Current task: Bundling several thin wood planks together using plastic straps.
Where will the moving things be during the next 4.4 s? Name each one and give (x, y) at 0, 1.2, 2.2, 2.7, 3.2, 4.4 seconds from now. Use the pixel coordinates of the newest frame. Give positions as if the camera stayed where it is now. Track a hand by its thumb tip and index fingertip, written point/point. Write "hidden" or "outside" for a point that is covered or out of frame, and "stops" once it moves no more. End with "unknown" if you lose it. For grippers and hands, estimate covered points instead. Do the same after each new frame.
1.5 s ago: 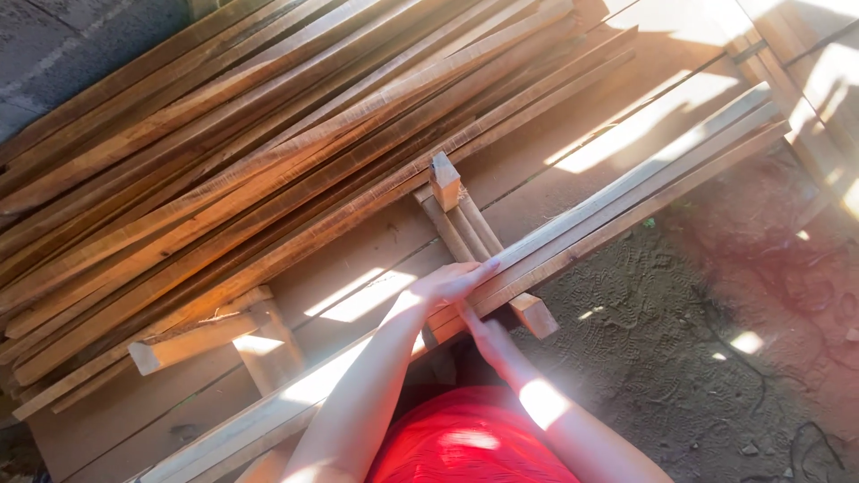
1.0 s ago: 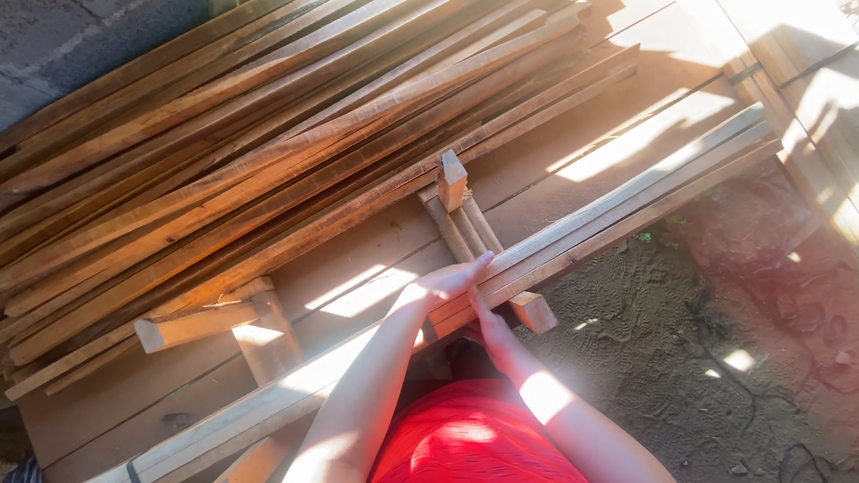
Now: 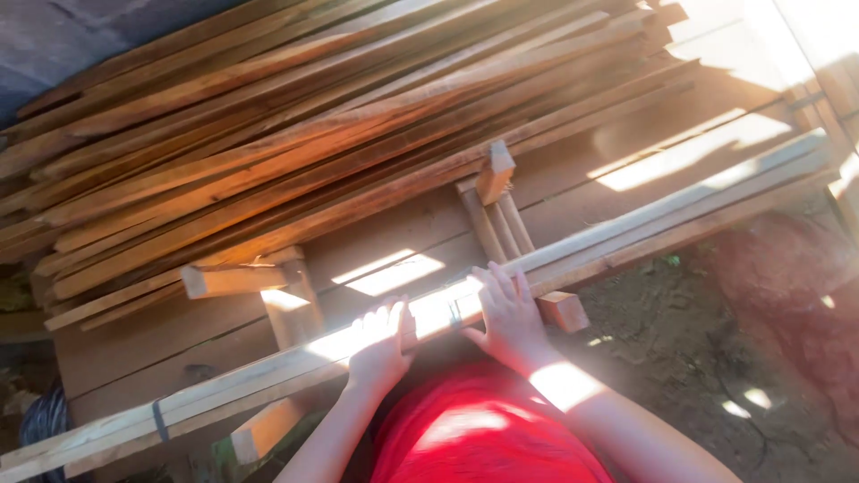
strapped bundle of thin wood planks: (452, 309) (413, 330) (392, 357) (346, 356) (314, 372) (426, 323)
left hand: (424, 351)/(404, 294) (361, 348)/(348, 326) outside/(129, 480) (176, 456)/(204, 422) (166, 450)/(194, 428) (369, 383)/(381, 378)
right hand: (466, 330)/(480, 287) (401, 359)/(392, 322) (257, 400)/(266, 367) (156, 460)/(174, 407) (129, 449)/(166, 412) (373, 319)/(392, 316)

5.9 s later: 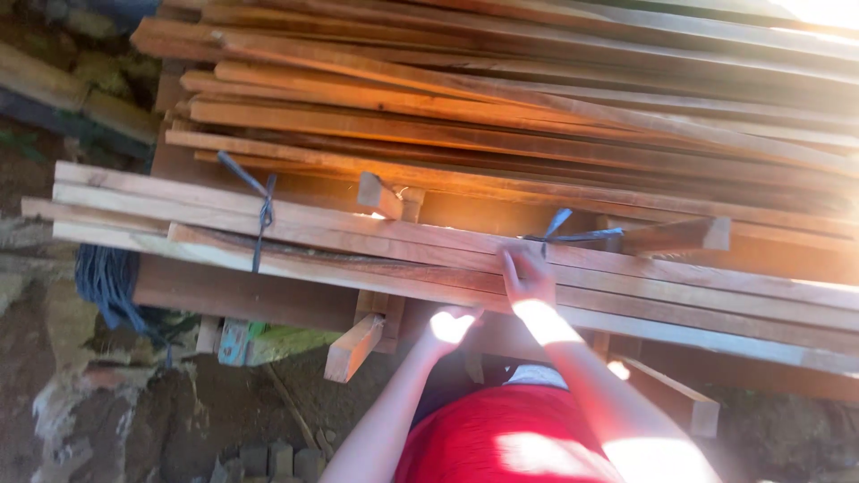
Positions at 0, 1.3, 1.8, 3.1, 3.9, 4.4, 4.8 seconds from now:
strapped bundle of thin wood planks: (537, 279) (555, 269) (553, 274) (565, 278) (560, 272) (540, 264) (533, 255)
left hand: (478, 315)/(480, 316) (615, 298)/(609, 239) (606, 302)/(607, 249) (549, 313)/(566, 263) (540, 287)/(522, 252) (246, 256)/(235, 279) (260, 254)/(286, 262)
right hand: (505, 257)/(503, 255) (660, 318)/(623, 313) (665, 309)/(621, 307) (607, 248)/(623, 243) (546, 235)/(550, 224) (304, 256)/(303, 207) (278, 222)/(323, 216)

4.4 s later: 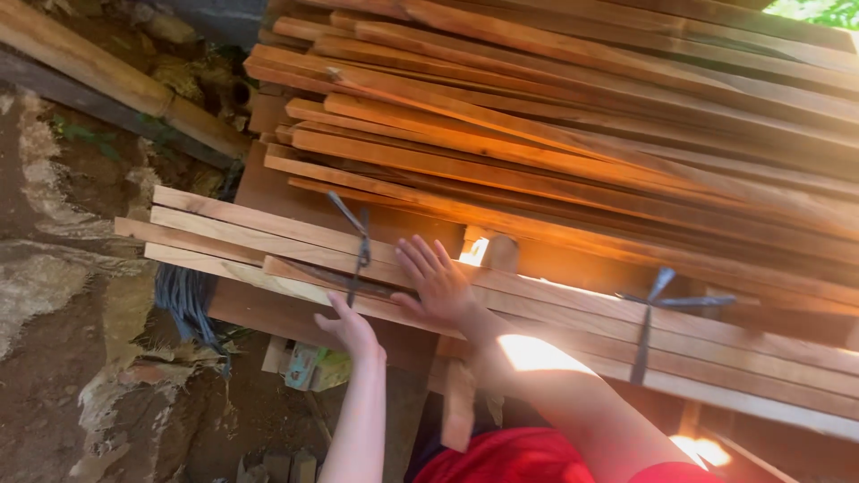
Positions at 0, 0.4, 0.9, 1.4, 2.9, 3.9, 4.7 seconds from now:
strapped bundle of thin wood planks: (644, 342) (635, 330) (629, 332) (642, 340) (647, 339) (646, 346) (637, 335)
left hand: (334, 291)/(316, 307) (341, 284)/(359, 287) (343, 278)/(355, 282) (395, 364)/(394, 359) (675, 374)/(658, 309) (632, 372)/(660, 322) (490, 342)/(471, 314)
right hand: (393, 299)/(398, 251) (365, 256)/(400, 246) (370, 262)/(405, 253) (540, 336)/(536, 314) (703, 397)/(757, 338) (705, 418)/(715, 349) (602, 303)/(622, 274)

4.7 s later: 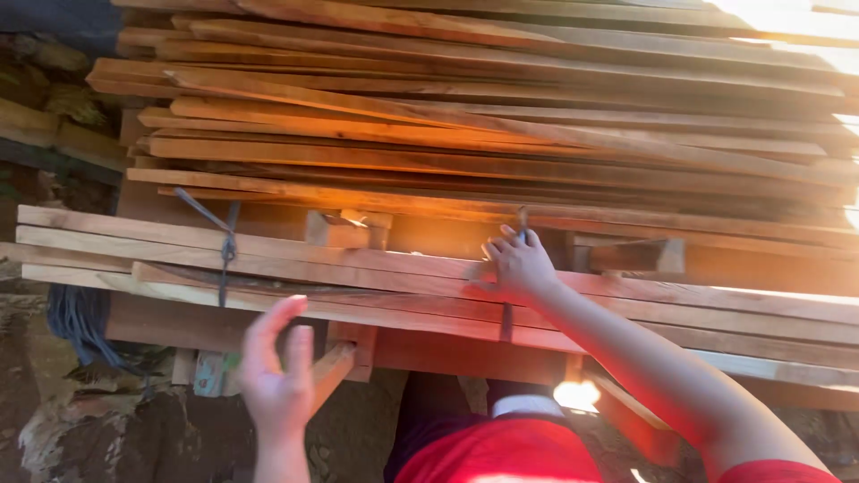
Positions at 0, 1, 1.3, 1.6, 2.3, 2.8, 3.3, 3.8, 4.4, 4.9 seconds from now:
strapped bundle of thin wood planks: (509, 303) (513, 294) (507, 295) (499, 292) (505, 292) (521, 308) (552, 418) outside outside outside
left hand: (305, 328)/(289, 303) (253, 292)/(280, 289) (249, 287)/(285, 284) (239, 329)/(260, 327) (342, 301)/(349, 301) (341, 320)/(351, 304) (301, 406)/(350, 378) outside/(375, 435) outside/(599, 457) outside
right hand: (472, 278)/(494, 247) (491, 264)/(515, 265) (480, 264)/(500, 268) (474, 258)/(493, 264) (492, 274)/(494, 265) (509, 295)/(529, 282) (529, 438)/(571, 389) outside outside outside

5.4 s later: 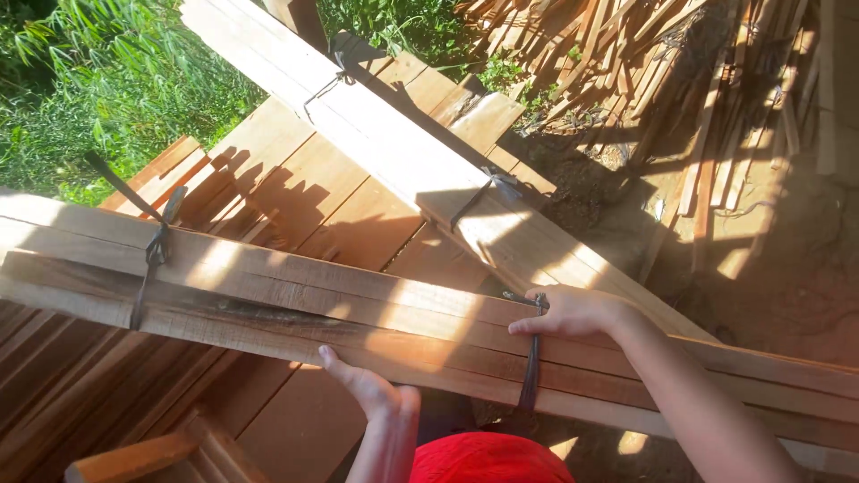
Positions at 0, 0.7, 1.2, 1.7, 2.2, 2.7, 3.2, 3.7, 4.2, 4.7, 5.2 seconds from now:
strapped bundle of thin wood planks: (532, 357) (482, 242) (420, 208) (415, 198) (414, 187) (422, 191) (400, 186) (393, 174) (402, 169) (419, 170) (398, 184)
left hand: (320, 356)/(347, 330) (350, 161)/(371, 187) (323, 126)/(335, 157) (351, 159)/(347, 171) (362, 169)/(359, 166) (371, 172)/(365, 173) (390, 215)/(392, 217) (449, 273)/(426, 270) (526, 336)/(502, 324) (547, 341)/(540, 335) (527, 358)/(525, 351)
right hand: (511, 336)/(526, 316) (483, 205)/(503, 225) (427, 171)/(440, 195) (420, 165)/(458, 187) (418, 158)/(452, 185) (423, 164)/(456, 182) (422, 179)/(441, 181) (502, 259)/(505, 240) (582, 325)/(576, 304) (591, 322)/(589, 306) (588, 327)/(585, 303)

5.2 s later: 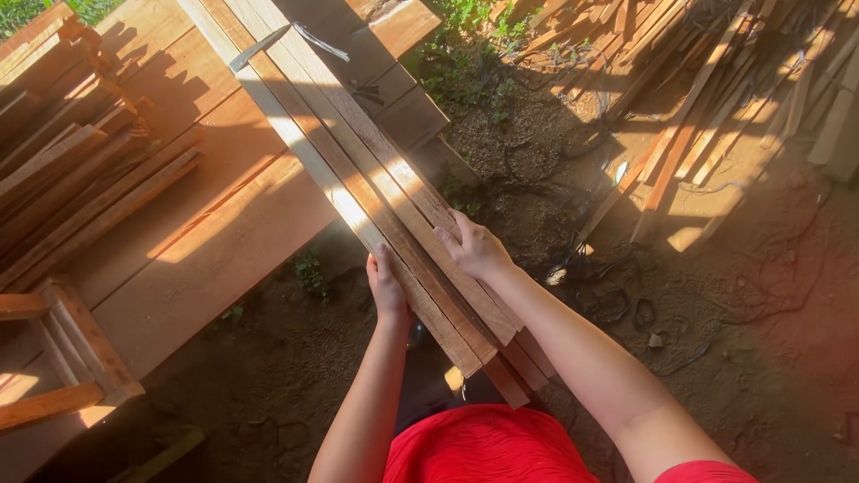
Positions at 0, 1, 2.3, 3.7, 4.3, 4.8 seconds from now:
strapped bundle of thin wood planks: (262, 47) (243, 75) (253, 71) (294, 67) (328, 106) (290, 82)
left hand: (377, 247)/(387, 243) (375, 259)/(389, 252) (374, 264)/(396, 253) (241, 86)/(259, 101) (268, 58)/(279, 61) (202, 81)/(193, 78)
right hand: (437, 230)/(452, 211) (434, 232)/(449, 223) (460, 236)/(466, 237) (306, 55)/(329, 42) (309, 30)/(328, 43) (251, 43)/(253, 14)

